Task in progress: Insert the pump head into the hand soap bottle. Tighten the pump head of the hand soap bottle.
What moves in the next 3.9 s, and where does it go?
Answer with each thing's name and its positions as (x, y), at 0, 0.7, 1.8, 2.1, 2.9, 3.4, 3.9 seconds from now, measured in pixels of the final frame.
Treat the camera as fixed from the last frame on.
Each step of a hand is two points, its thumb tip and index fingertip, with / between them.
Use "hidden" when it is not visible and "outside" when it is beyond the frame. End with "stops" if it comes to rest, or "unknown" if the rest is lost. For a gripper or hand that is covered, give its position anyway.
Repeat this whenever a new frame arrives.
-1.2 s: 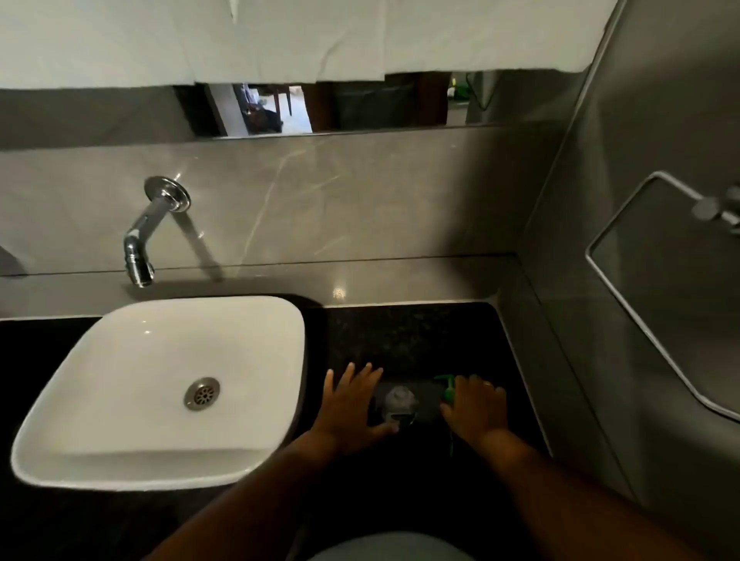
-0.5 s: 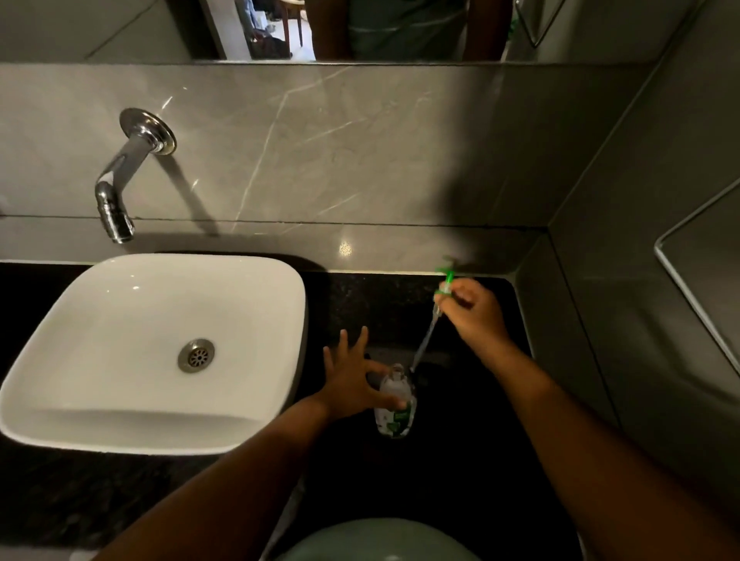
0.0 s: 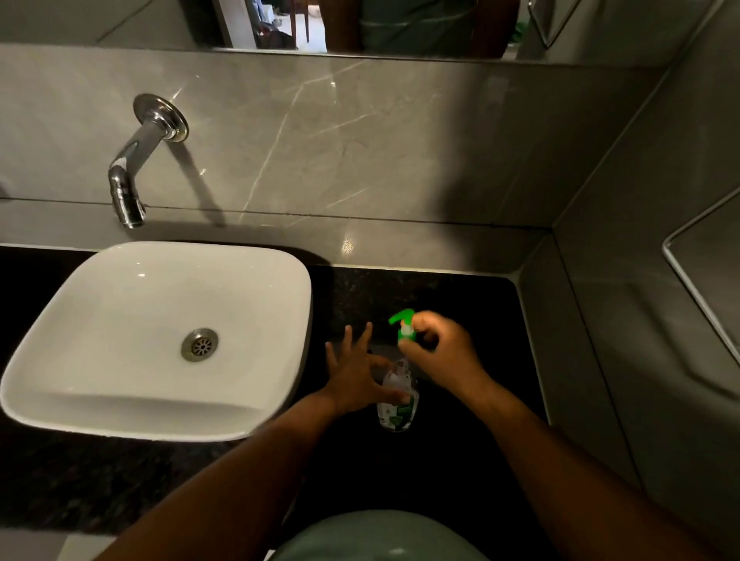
green pump head with tube: (405, 325) (402, 353) (406, 358) (396, 356) (399, 354) stops
right hand: (398, 343)/(405, 326) (390, 376)/(416, 338) (385, 373)/(420, 330) (393, 373)/(411, 337) (390, 371)/(397, 349) (398, 371)/(395, 358) (396, 369)/(411, 323)

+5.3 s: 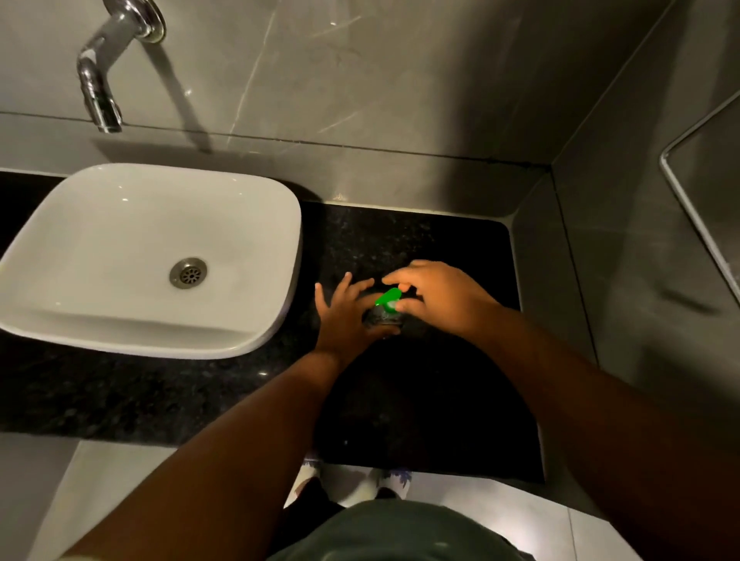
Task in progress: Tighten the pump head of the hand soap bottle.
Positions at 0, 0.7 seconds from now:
right hand: (395, 305)/(384, 280) (400, 311)/(387, 305)

